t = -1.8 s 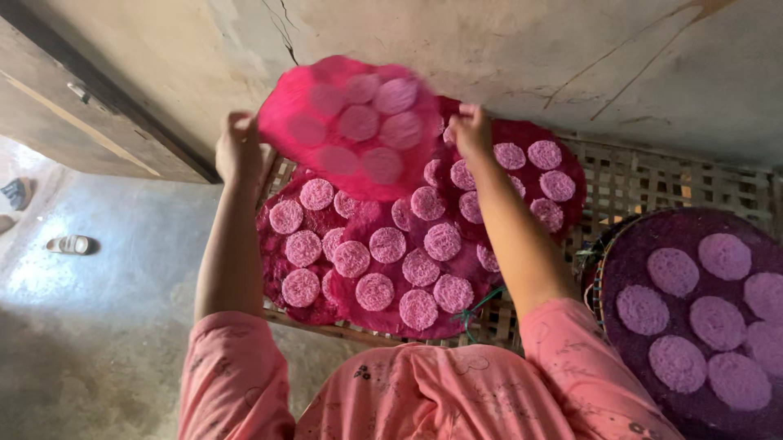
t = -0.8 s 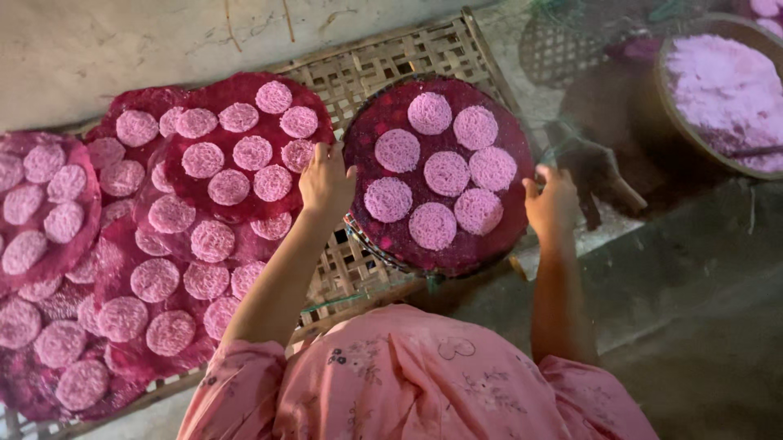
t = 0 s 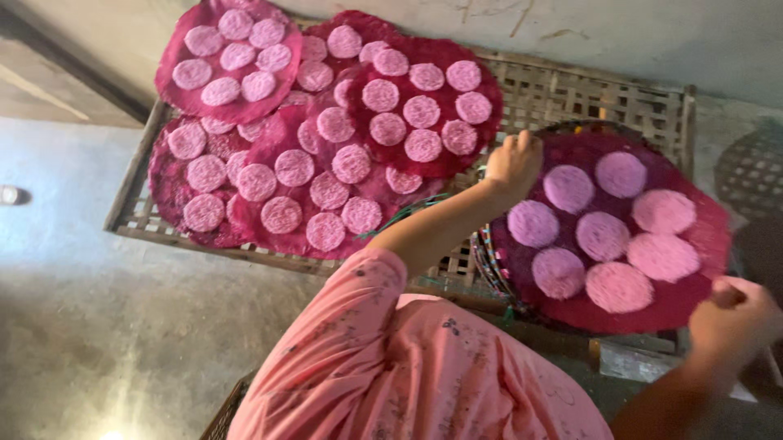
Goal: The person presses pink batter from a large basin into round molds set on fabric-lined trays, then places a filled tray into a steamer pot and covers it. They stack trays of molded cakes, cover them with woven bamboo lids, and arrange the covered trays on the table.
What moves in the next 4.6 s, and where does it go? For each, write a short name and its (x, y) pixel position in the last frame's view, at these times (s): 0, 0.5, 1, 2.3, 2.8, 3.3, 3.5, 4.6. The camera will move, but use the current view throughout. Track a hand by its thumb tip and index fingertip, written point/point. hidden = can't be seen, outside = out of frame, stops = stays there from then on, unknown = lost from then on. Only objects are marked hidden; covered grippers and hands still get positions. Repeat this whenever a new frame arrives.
dark red cloth with round cakes: (608, 232) (616, 239) (580, 194) (375, 209) stops
round woven bamboo tray: (575, 226) (575, 226) hidden (598, 234) outside outside stops
yellow plastic mold: hidden hidden hidden hidden (593, 143) (593, 143) (593, 143) (704, 288)
pale green plastic mold: hidden hidden hidden hidden (634, 281) hidden hidden (707, 287)
left hand: (533, 158)/(533, 149) (551, 162)/(549, 154) (501, 143)/(499, 119) (444, 211)/(444, 199) (415, 196)/(419, 180) (411, 218)/(415, 203) (397, 220)/(401, 203) (425, 238)/(431, 223)
right hand: (722, 289)/(716, 287) (729, 290)/(726, 284) (699, 236)/(698, 232) (676, 287)/(676, 278) outside (639, 253)/(714, 240) (648, 264)/(713, 254) (690, 281)/(757, 277)

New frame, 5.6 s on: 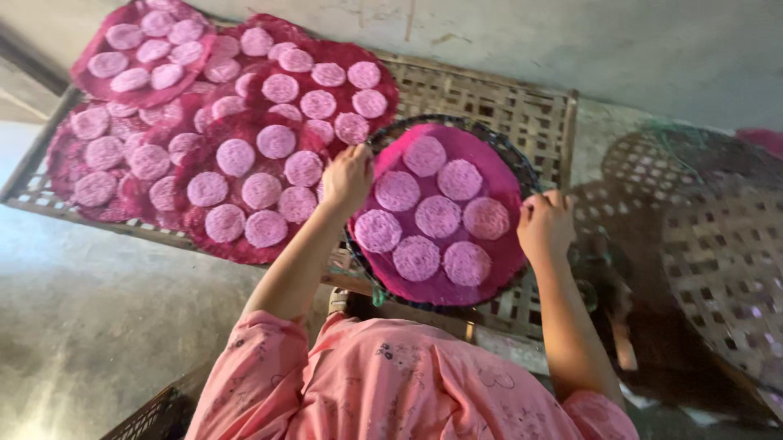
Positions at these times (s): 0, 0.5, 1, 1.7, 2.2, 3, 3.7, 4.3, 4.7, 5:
magenta cloth with round cakes: (434, 216) (394, 112) (350, 96) stops
dark woven bamboo tray: (443, 214) (443, 214) (443, 214) (437, 215) (444, 217) (499, 237) (726, 272) stops
orange plastic mold: hidden hidden hidden hidden hidden (418, 275) (418, 275) (456, 288) (481, 296) hidden
dark blue plastic mold: hidden hidden hidden hidden hidden hidden (437, 171) (414, 287) (488, 301) hidden
pink plastic mold: hidden hidden hidden hidden hidden hidden (553, 238) (497, 259) (498, 305) (584, 307)
left hand: (372, 165)/(368, 158) (312, 34)/(317, 31) (287, 101)/(302, 100) (315, 204)/(347, 209) (317, 207)/(354, 214) (379, 215)/(382, 198) (442, 189)/(433, 153) (407, 307)/(431, 256) (454, 318)/(484, 256) (486, 305)/(505, 246)
right hand: (522, 207)/(528, 206) (482, 82)/(485, 79) (510, 151)/(525, 129) (532, 296)/(543, 268) (536, 318)/(538, 319) (589, 291)/(582, 286) (619, 294)/(672, 289) (479, 274)/(502, 236) (472, 314)/(520, 272) (563, 311)/(616, 293)

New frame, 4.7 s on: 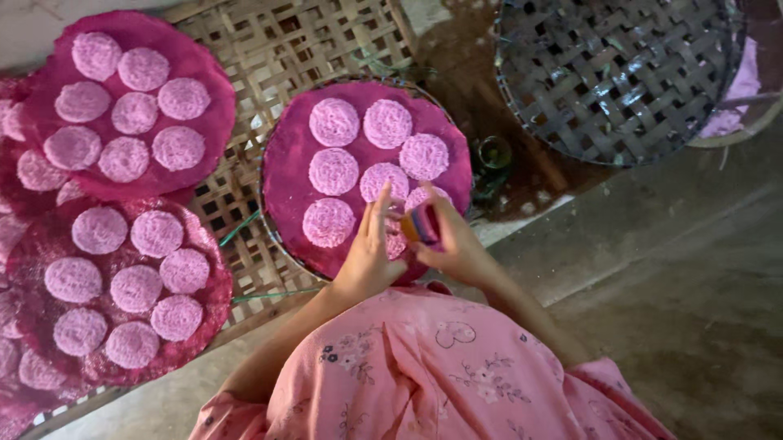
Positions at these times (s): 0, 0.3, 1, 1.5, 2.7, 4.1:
magenta cloth with round cakes: (367, 177) (367, 177) (375, 179) (368, 179) (160, 84) (160, 84)
round woven bamboo tray: hidden hidden hidden (355, 184) (373, 176) (613, 49)
pink plastic mold: (429, 222) (503, 161) hidden hidden (500, 142) (500, 142)
left hand: (402, 260)/(386, 188) (420, 232)/(397, 169) (289, 194)/(270, 183) (291, 175)/(285, 140) (275, 215)/(267, 198) (307, 205)/(269, 170)
right hand: (414, 247)/(428, 178) (488, 173)/(520, 129) (456, 138)/(465, 130) (452, 126)/(459, 121) (466, 170)/(476, 159) (357, 133)/(371, 84)

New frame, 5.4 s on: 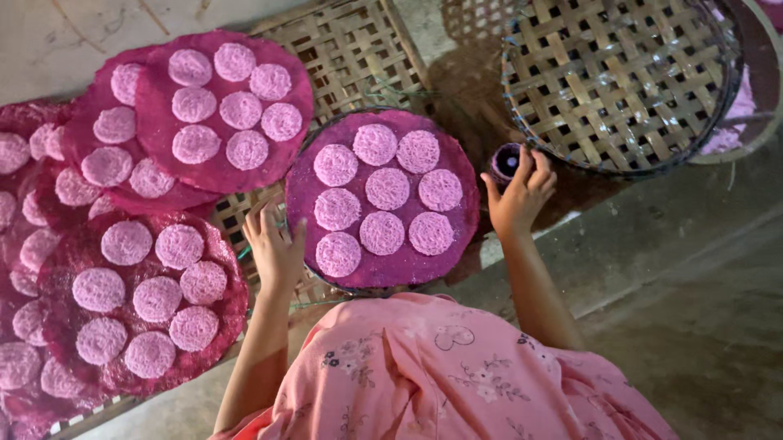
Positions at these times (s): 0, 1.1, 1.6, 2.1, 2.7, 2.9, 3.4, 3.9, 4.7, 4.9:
magenta cloth with round cakes: (383, 198) (403, 192) (349, 128) (265, 95) stops
round woven bamboo tray: hidden hidden (383, 212) (382, 202) (449, 150) (568, 93) (603, 53) stops
purple plastic mold: (510, 163) hidden hidden (466, 110) stops
blue plastic mold: hidden hidden hidden hidden (325, 251) (325, 251) (319, 247) (289, 258) (488, 198) (496, 184)
light green plastic mold: hidden hidden hidden hidden hidden (362, 128) (359, 124) (432, 204) (503, 193) (512, 175)
olive green plastic mold: hidden hidden hidden hidden hidden (439, 240) (439, 240) (439, 240) (496, 196) (503, 200)
left hand: (305, 222)/(276, 198) (313, 186)/(303, 175) (244, 102)/(238, 100) (257, 225)/(254, 223) (326, 234)/(315, 202) (345, 204)/(328, 170) (331, 261)/(311, 229) (314, 271)/(277, 237) (444, 211)/(434, 167) (474, 128)/(463, 103)
right hand: (484, 174)/(524, 147) (478, 157)/(483, 155) (423, 49)/(428, 51) (469, 168)/(481, 153) (570, 184)/(567, 183) (670, 155)/(670, 152) (358, 142)/(369, 98) (426, 213)/(422, 178) (485, 202)/(496, 178) (508, 173)/(497, 167)

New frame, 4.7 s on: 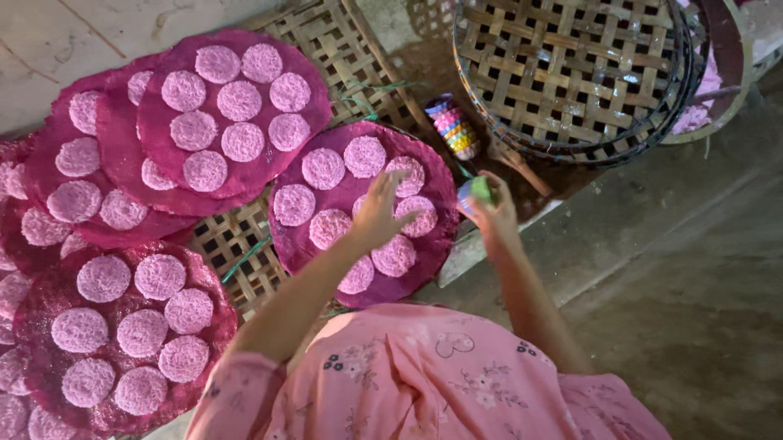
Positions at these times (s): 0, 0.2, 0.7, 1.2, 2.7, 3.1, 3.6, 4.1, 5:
magenta cloth with round cakes: (363, 214) (363, 214) (363, 214) (363, 214) (366, 207) (368, 208) (306, 79) (283, 92) (283, 92)
purple plastic mold: (442, 109) (440, 109) (465, 148) (491, 173) hidden hidden hidden hidden hidden
blue plastic mold: (467, 196) (474, 180) (475, 188) (517, 207) hidden hidden hidden hidden hidden
light green plastic mold: (482, 188) (489, 170) (509, 189) (529, 209) (501, 144) (501, 144) (501, 144) (501, 144) (437, 155)
olive green plastic mold: (476, 192) (483, 195) (502, 202) (522, 209) hidden hidden hidden hidden hidden
left hand: (425, 212)/(411, 169) (447, 126)/(434, 101) (485, 155)/(486, 128) (484, 195)/(491, 147) (291, 253)/(268, 243) (286, 229)/(278, 226) (157, 93)/(154, 87) (254, 270)/(248, 260) (285, 272)/(274, 271)
right hand: (465, 199)/(474, 174) (485, 167)/(474, 162) (479, 175)/(464, 176) (510, 217)/(539, 184) (431, 170)/(437, 138) (422, 155)/(427, 154) outside (549, 174)/(528, 174) (432, 144)/(441, 106)

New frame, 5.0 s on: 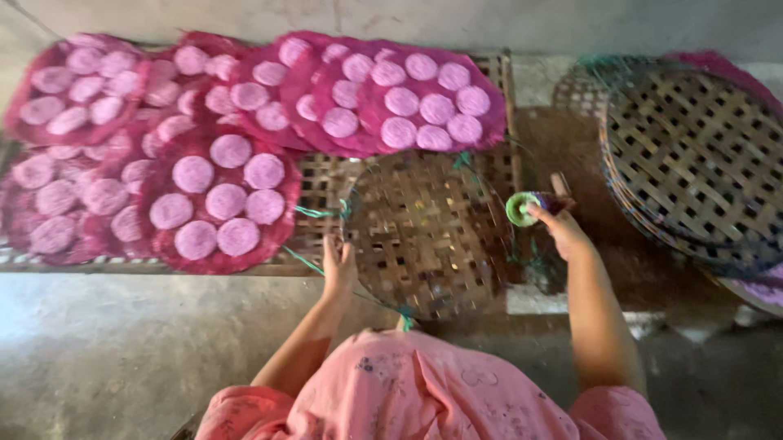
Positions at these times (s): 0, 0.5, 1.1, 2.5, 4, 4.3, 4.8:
bamboo tray with green strings: (426, 236) (341, 260) (355, 252) (351, 244) stops
orange plastic mold: hidden hidden (500, 192) hidden hidden hidden (416, 239)
purple plastic mold: hidden hidden (467, 203) (466, 210) (356, 233) (363, 229) (451, 244)
blue plastic mold: hidden hidden (405, 161) (405, 161) hidden (369, 225) (458, 244)
light green plastic mold: (524, 209) (484, 218) (540, 222) (393, 231) hidden hidden (397, 229)
olive green plastic mold: hidden hidden (434, 181) (434, 181) (403, 154) (382, 222) (473, 247)
left hand: (349, 234)/(342, 228) (258, 305)/(255, 295) (273, 275)/(268, 266) (396, 220)/(402, 217) (328, 232)/(351, 225) (350, 220)/(366, 220) (372, 196)/(372, 175)
right hand: (525, 198)/(546, 181) (480, 210)/(504, 178) (543, 201)/(538, 192) (456, 215)/(477, 179) (386, 161)/(397, 124) (373, 240)/(376, 181) (494, 233)/(424, 211)

